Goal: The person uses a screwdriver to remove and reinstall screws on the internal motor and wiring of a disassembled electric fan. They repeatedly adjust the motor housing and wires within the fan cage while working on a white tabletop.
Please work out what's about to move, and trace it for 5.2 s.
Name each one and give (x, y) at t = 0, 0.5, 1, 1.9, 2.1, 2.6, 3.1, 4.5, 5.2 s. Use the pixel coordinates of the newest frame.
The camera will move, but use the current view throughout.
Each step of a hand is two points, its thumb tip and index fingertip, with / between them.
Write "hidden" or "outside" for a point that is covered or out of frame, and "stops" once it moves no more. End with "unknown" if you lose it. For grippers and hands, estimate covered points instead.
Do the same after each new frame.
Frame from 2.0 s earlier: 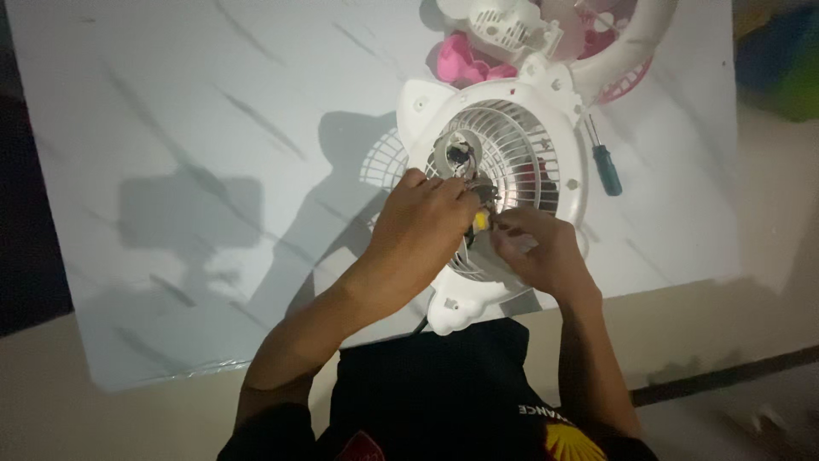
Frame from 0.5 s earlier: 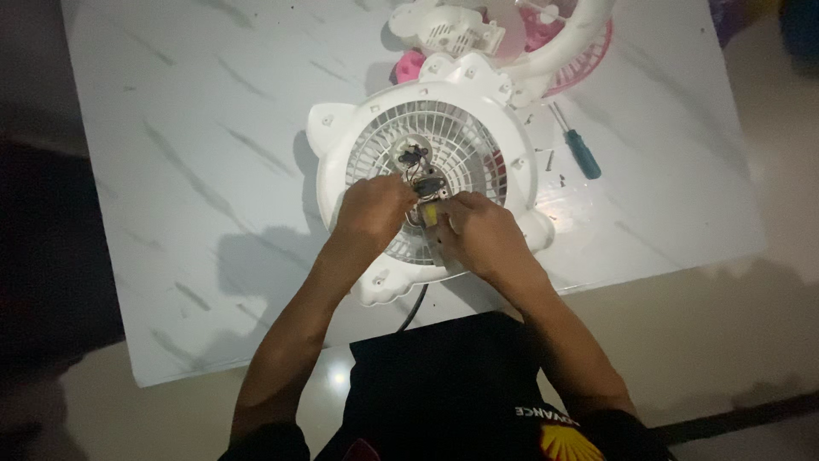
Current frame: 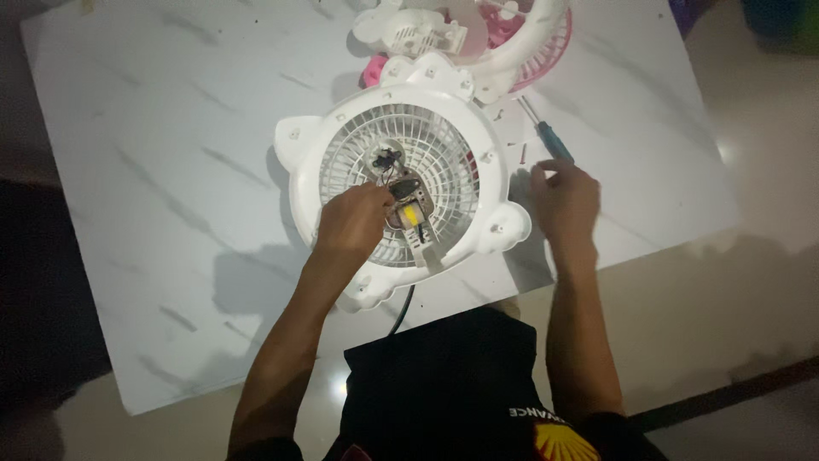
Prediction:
screwdriver with black and red handle: (471, 166) (471, 166) (471, 166) (471, 166) (471, 166) (471, 166) (471, 166) (553, 210) (380, 142)
long metal screw: (523, 154) (520, 154) (465, 190) (422, 191) (422, 191) (419, 192) hidden hidden hidden
left hand: (381, 205)/(389, 203) (389, 203)/(382, 208) (388, 206)/(385, 179) (380, 206)/(388, 190) (378, 207)/(388, 189) (373, 202)/(388, 193) (383, 210)/(376, 188) (474, 168)/(473, 149) (389, 194)/(394, 182)
right hand: (536, 168)/(541, 165) (525, 164)/(533, 164) (467, 202)/(468, 190) (430, 200)/(426, 189) (432, 199)/(426, 190) (443, 206)/(411, 191) (547, 157)/(568, 138) (594, 234)/(571, 221) (390, 147)/(382, 71)

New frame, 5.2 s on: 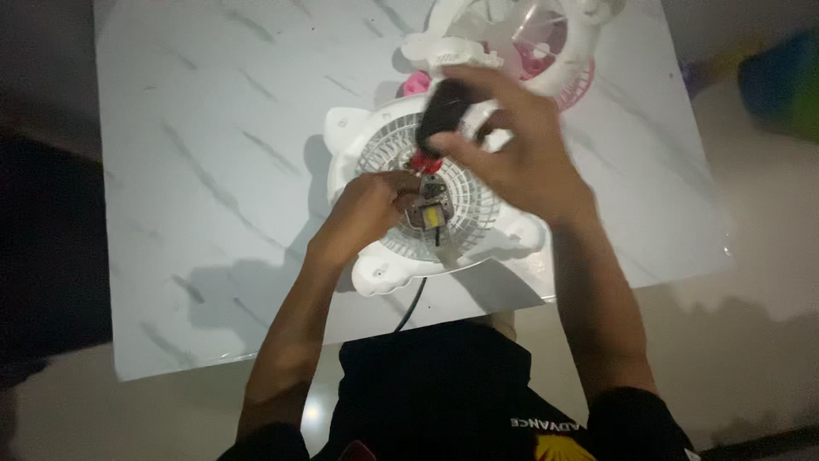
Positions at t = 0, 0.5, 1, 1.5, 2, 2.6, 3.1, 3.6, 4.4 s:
screwdriver with black and red handle: (435, 138) (412, 160) (414, 168) (411, 174) (418, 160) (401, 176) (409, 152) (400, 179) (399, 165)
left hand: (417, 200)/(421, 191) (404, 200)/(418, 184) (414, 200)/(416, 193) (416, 203)/(416, 201) (411, 204)/(416, 202) (402, 209)/(413, 210) (406, 204)/(415, 204) (404, 209)/(411, 217) (402, 208)/(406, 216)
right hand: (439, 147)/(447, 78) (413, 170)/(414, 111) (411, 189)/(410, 133) (400, 198)/(402, 159) (394, 175)/(408, 122) (386, 207)/(370, 158) (387, 162)/(391, 113) (384, 209)/(360, 151) (383, 185)/(373, 126)

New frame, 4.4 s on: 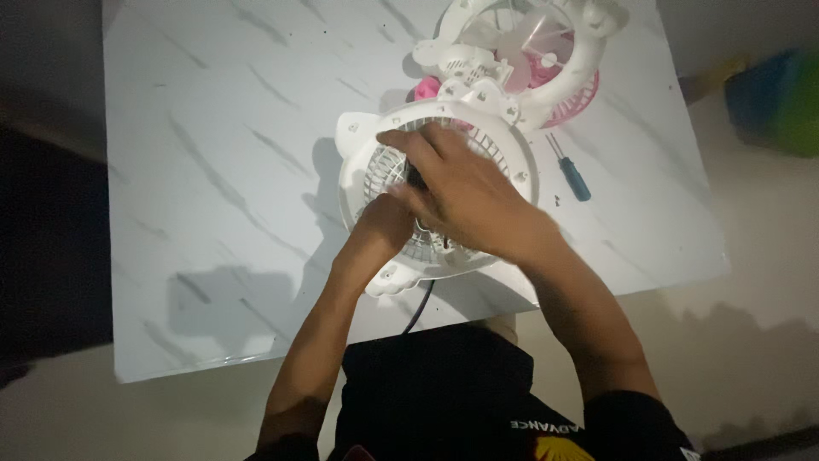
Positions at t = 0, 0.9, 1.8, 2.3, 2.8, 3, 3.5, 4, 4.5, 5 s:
screwdriver with black and red handle: (416, 178) (412, 179) (417, 177) (416, 182) (414, 175) (413, 182) (416, 174) (415, 176) (412, 175) (469, 152)
left hand: (406, 214)/(410, 221) (414, 214)/(424, 210) (416, 204)/(419, 211) (405, 208)/(411, 217) (410, 210)/(417, 217) (407, 209)/(411, 214) (410, 205)/(417, 207) (411, 206)/(411, 212) (413, 200)/(411, 209) (459, 180)/(455, 179)
right hand: (395, 195)/(387, 136) (448, 195)/(440, 182) (423, 200)/(419, 121) (406, 211)/(390, 149) (394, 198)/(415, 145) (404, 210)/(384, 155) (398, 198)/(409, 145) (408, 196)/(401, 148) (410, 197)/(399, 152) (460, 163)/(471, 108)

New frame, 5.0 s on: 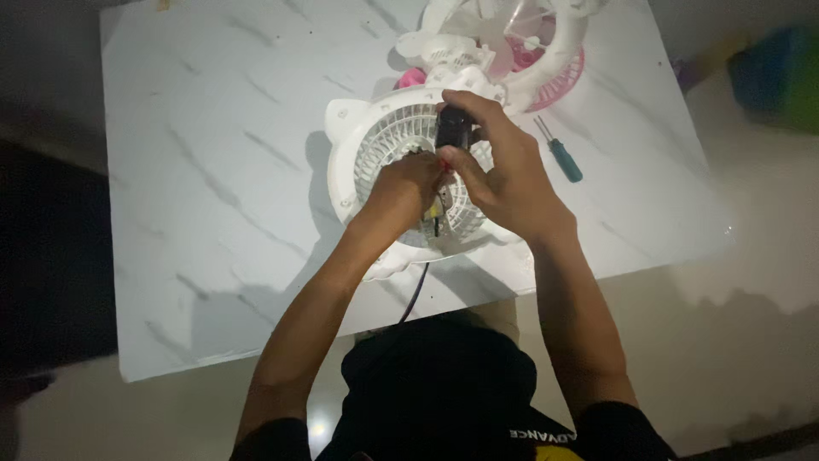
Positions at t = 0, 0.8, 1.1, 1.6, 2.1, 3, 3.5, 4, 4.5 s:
screwdriver with black and red handle: (450, 141) (454, 153) (449, 151) (463, 148) (461, 154) (466, 150) (455, 165) (455, 156) (442, 150)
left hand: (448, 172)/(445, 171) (449, 180)/(444, 176) (444, 179)/(443, 176) (460, 180)/(468, 181) (457, 176)/(447, 179) (440, 188)/(441, 193) (444, 195)/(439, 195) (444, 189)/(445, 187) (447, 178)/(446, 175)
right hand: (443, 152)/(450, 96) (429, 173)/(445, 114) (430, 166)/(423, 118) (441, 165)/(462, 121) (436, 174)/(441, 105) (439, 162)/(466, 114) (442, 190)/(437, 127) (441, 168)/(466, 121) (433, 170)/(429, 104)

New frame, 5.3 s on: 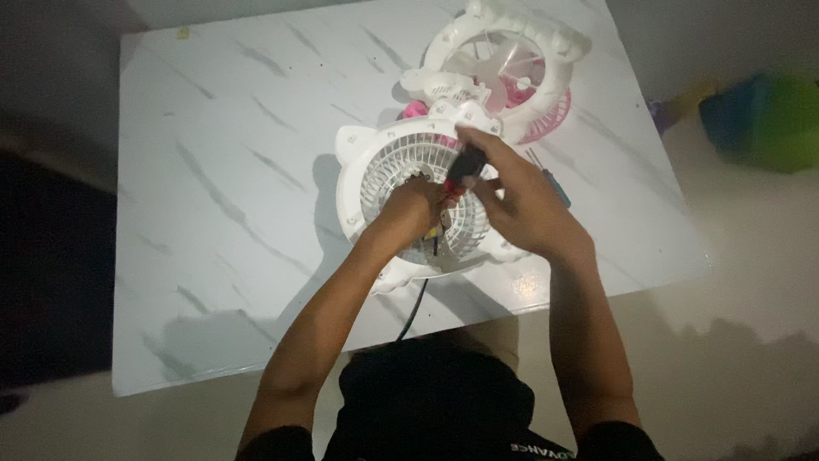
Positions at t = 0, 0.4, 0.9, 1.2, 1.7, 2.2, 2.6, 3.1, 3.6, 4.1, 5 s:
left hand: (451, 200)/(445, 202) (456, 199)/(448, 204) (450, 205)/(435, 213) (458, 202)/(452, 203) (456, 210)/(443, 217) (450, 221)/(448, 222) (448, 215)/(443, 218) (444, 211)/(445, 209) (432, 220)/(434, 217) (444, 206)/(444, 207) (403, 205)/(421, 180)
right hand: (467, 186)/(461, 134) (454, 181)/(467, 141) (448, 186)/(459, 143) (457, 186)/(463, 145) (457, 190)/(460, 146) (447, 195)/(445, 143) (449, 194)/(464, 145) (452, 181)/(471, 133) (443, 187)/(455, 137) (454, 182)/(459, 129) (457, 181)/(463, 122)

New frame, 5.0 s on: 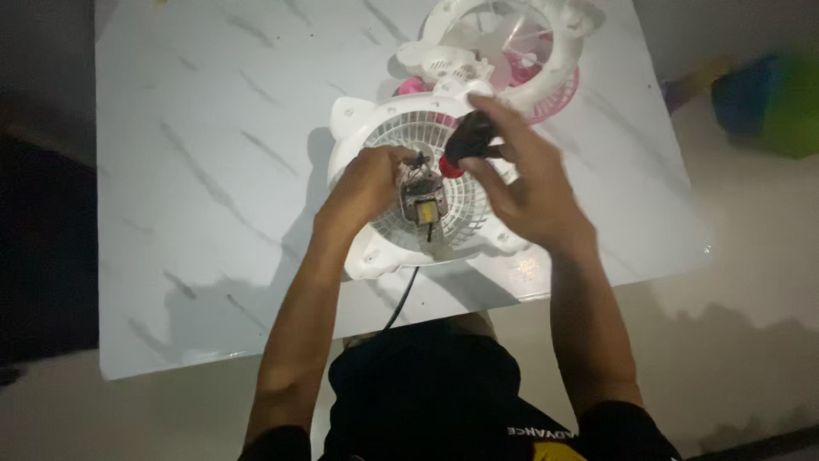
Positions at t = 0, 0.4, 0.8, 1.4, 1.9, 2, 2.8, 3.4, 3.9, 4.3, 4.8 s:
screwdriver with black and red handle: (462, 149) (444, 152) (439, 153) (426, 156) (423, 160) (431, 156) (420, 156) (422, 158) (427, 163) (478, 164) (484, 165)
left hand: (400, 183)/(419, 157) (408, 205)/(427, 183) (409, 209)/(423, 183) (411, 197)/(423, 182) (370, 196)/(336, 154) (370, 199)/(332, 154) (374, 203)/(330, 159) (372, 204)/(327, 162) (372, 203)/(328, 163) (390, 210)/(346, 155) (424, 226)/(422, 186)
right hand: (459, 162)/(468, 98) (443, 163)/(450, 104) (439, 168)/(443, 105) (423, 174)/(413, 116) (416, 176)/(420, 124) (413, 173)/(432, 119) (411, 164)/(419, 115) (428, 181)/(409, 128) (426, 183)/(415, 131) (477, 179)/(494, 117) (486, 176)/(505, 117)

